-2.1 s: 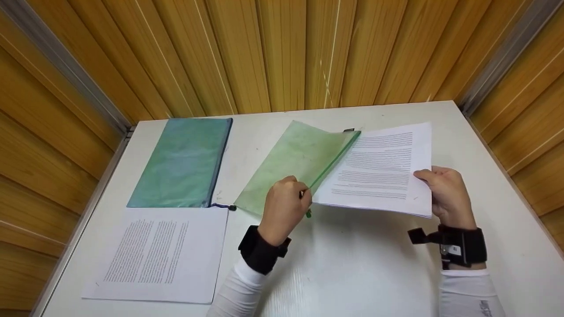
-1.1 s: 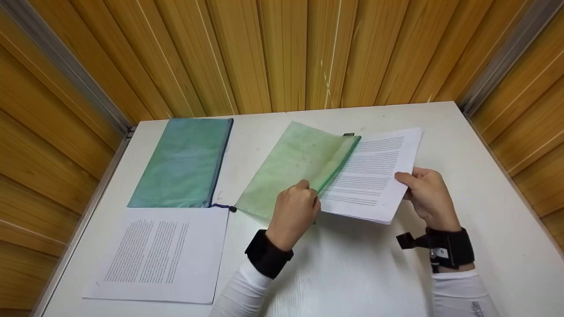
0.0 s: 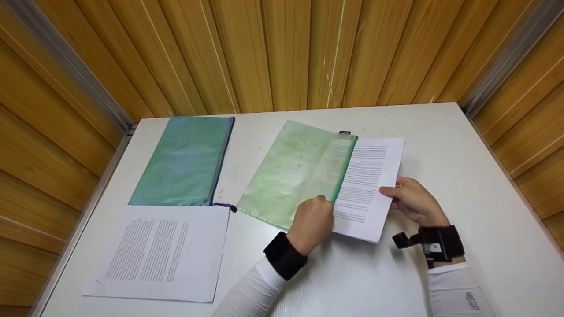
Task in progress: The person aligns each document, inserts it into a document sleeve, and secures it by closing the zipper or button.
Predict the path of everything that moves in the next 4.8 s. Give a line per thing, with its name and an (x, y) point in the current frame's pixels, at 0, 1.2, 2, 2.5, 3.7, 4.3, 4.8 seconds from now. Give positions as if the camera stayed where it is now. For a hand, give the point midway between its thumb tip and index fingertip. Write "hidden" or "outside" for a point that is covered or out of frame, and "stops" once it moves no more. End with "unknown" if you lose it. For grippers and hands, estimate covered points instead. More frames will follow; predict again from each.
printed paper document: (349, 185) (337, 184) (322, 179) (318, 179) (310, 178) (308, 175) (307, 174)
right hand: (381, 186) (378, 201) (365, 198) (359, 199) (351, 204) (347, 199) (352, 196)

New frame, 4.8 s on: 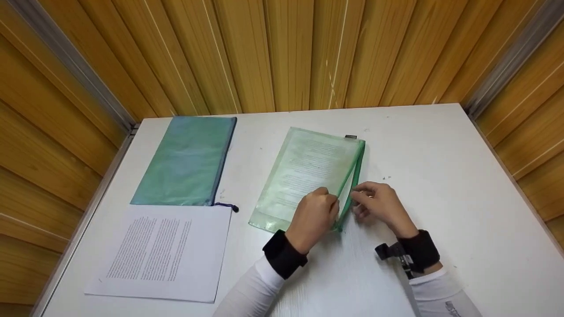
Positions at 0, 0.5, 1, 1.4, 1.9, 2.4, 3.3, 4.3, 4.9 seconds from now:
left hand: (340, 209) (335, 204) (337, 201) (336, 208) (337, 212) (338, 207) (335, 206) (328, 204) (325, 198)
right hand: (354, 197) (343, 227) (344, 224) (344, 215) (344, 208) (344, 206) (345, 205) (350, 199) (354, 198)

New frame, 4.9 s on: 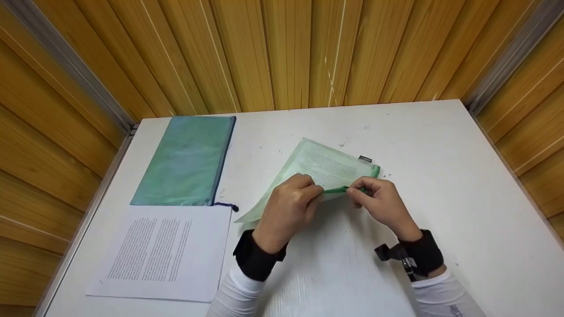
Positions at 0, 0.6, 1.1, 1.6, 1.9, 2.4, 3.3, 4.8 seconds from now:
right hand: (354, 196) (357, 193) (362, 190) (366, 190) (366, 190) (370, 189) (372, 188) unknown

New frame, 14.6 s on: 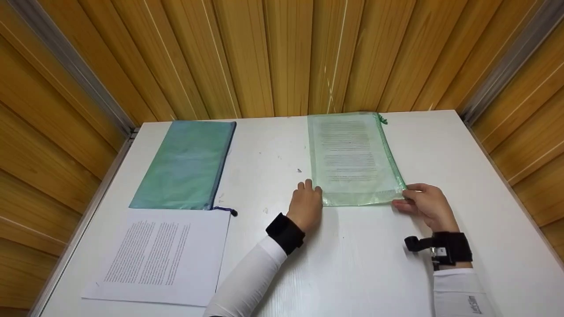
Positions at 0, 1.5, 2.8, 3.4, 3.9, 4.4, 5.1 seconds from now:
left hand: (319, 200) (304, 216) (229, 198) (215, 199) (215, 202) (209, 198) unknown
right hand: (409, 193) (402, 192) (293, 194) (260, 194) (251, 195) (250, 196) unknown

